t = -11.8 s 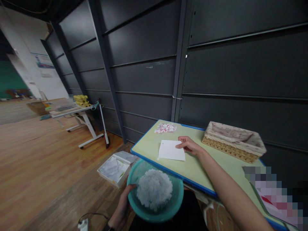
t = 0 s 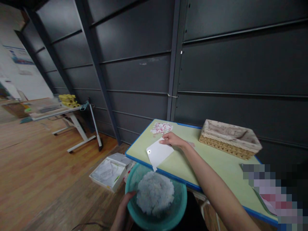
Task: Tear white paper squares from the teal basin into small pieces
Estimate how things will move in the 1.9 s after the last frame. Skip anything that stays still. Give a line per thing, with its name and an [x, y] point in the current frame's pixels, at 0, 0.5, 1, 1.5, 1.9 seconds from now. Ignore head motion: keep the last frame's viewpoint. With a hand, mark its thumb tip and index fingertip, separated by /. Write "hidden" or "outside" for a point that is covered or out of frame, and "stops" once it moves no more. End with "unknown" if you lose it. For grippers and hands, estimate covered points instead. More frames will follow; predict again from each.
white plastic scraper card: [159, 152] [172, 128] [171, 130] stops
small white paper scrap: hidden [164, 136] [166, 139] [165, 141] [164, 142]
right hand: [160, 143]/[167, 143] [180, 123]/[179, 125] stops

